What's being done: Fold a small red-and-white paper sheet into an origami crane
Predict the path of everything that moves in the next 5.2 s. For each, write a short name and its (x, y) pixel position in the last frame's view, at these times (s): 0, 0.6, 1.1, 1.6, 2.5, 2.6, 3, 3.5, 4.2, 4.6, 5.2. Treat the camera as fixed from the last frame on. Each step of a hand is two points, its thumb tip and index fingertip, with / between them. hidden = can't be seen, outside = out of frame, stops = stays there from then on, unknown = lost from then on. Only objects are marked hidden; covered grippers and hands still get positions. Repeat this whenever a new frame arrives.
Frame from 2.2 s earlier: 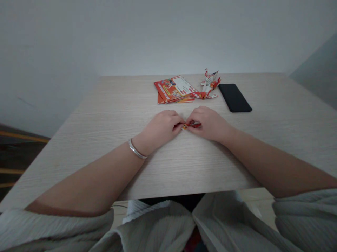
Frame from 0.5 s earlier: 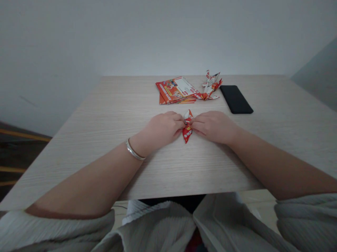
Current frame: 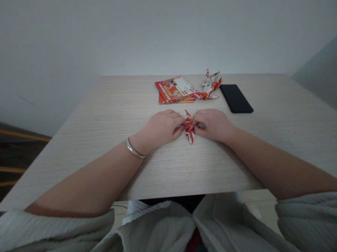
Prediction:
left hand: (182, 129)/(181, 127) (185, 127)/(182, 128) (184, 125)/(182, 123) (183, 124)/(183, 123) (183, 122)/(180, 122) (183, 122)/(181, 120) (184, 122)/(185, 121) (184, 122)/(187, 120) (184, 123)/(186, 113) (182, 124)/(180, 116) (177, 120)/(178, 121)
right hand: (195, 127)/(193, 128) (193, 127)/(192, 126) (191, 124)/(191, 123) (189, 123)/(191, 125) (189, 119)/(192, 122) (189, 119)/(192, 122) (189, 119)/(190, 115) (188, 120)/(189, 122) (187, 124)/(186, 117) (187, 123)/(186, 120) (191, 126)/(189, 124)

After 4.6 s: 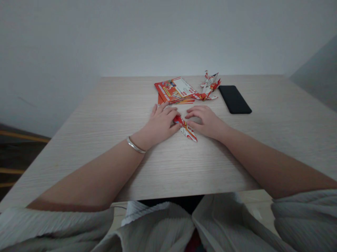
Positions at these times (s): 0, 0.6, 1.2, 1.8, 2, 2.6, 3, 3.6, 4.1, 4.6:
red-and-white folded origami paper: (184, 127) (183, 123) (188, 126) (187, 123) (187, 123) (185, 119) (186, 123) (184, 118) stops
left hand: (181, 124)/(179, 117) (176, 121)/(178, 122) (179, 125)/(181, 123) (182, 127)/(181, 126) (183, 128)/(181, 126) (181, 125)/(180, 123) (182, 125)/(180, 124) (181, 121)/(178, 126) (181, 122)/(179, 114) (181, 122)/(180, 119)
right hand: (186, 124)/(185, 120) (190, 126)/(188, 125) (194, 123)/(188, 123) (190, 124)/(191, 125) (192, 124)/(190, 125) (189, 125)/(189, 126) (189, 124)/(188, 126) (186, 120)/(190, 123) (185, 120)/(189, 123) (186, 122)/(186, 122)

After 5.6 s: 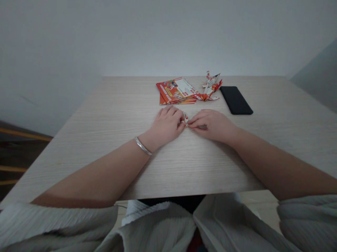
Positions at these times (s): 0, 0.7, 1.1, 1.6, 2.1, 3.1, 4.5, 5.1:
left hand: (183, 123)/(182, 119) (184, 123)/(184, 111) (181, 124)/(181, 113) (182, 126)/(183, 120) (185, 122)/(185, 123) (183, 124)/(185, 112) (185, 120)/(184, 121) (187, 118)/(186, 121)
right hand: (192, 128)/(189, 131) (192, 126)/(190, 128) (186, 129)/(192, 127) (192, 123)/(194, 124) (187, 126)/(191, 123) stops

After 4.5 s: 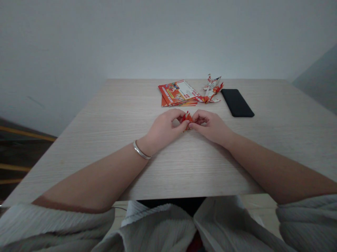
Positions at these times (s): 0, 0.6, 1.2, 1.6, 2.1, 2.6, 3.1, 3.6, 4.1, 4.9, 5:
right hand: (189, 126)/(193, 126) (188, 126)/(191, 126) (190, 124)/(192, 125) (190, 120)/(194, 115) (191, 119)/(194, 116) (191, 120)/(191, 120) (191, 119)/(193, 119) (193, 113)/(194, 115) (190, 125)/(190, 122) (192, 123)/(192, 125) (192, 123)/(192, 125)

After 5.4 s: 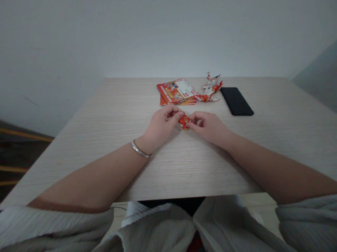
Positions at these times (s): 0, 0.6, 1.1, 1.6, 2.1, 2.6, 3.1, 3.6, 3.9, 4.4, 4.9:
red-and-white folded origami paper: (184, 122) (186, 116) (188, 124) (190, 129) (188, 128) (188, 129) (187, 129) (186, 130) (187, 127) stops
left hand: (182, 114)/(181, 118) (187, 123)/(184, 123) (189, 118)/(185, 123) (192, 124)/(185, 127) (192, 124)/(185, 122) (194, 126)/(188, 124) (192, 124)/(185, 118) (194, 124)/(189, 122) (191, 122)/(186, 118) (191, 122)/(184, 117) (192, 127)/(185, 116)
right hand: (187, 125)/(189, 127) (188, 122)/(192, 124) (192, 120)/(189, 114) (189, 124)/(189, 118) (192, 124)/(189, 113) (193, 124)/(190, 120) (193, 123)/(191, 119) (191, 123)/(193, 120) (191, 123)/(193, 119) (190, 121)/(191, 119) (191, 124)/(191, 121)

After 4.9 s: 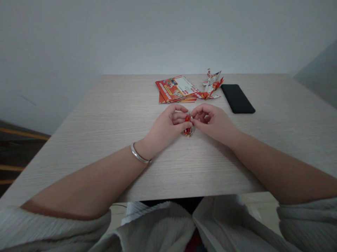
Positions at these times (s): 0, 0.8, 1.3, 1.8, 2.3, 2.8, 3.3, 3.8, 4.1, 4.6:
left hand: (192, 126)/(186, 114) (194, 124)/(191, 121) (195, 125)/(192, 125) (194, 125)/(192, 126) (192, 123)/(190, 125) (190, 123)/(188, 126) stops
right hand: (191, 122)/(191, 119) (198, 123)/(195, 123) (196, 119)/(196, 122) (195, 119)/(196, 122) (194, 120)/(194, 123) (193, 124)/(194, 126) (191, 124)/(191, 124) (194, 121)/(193, 121) stops

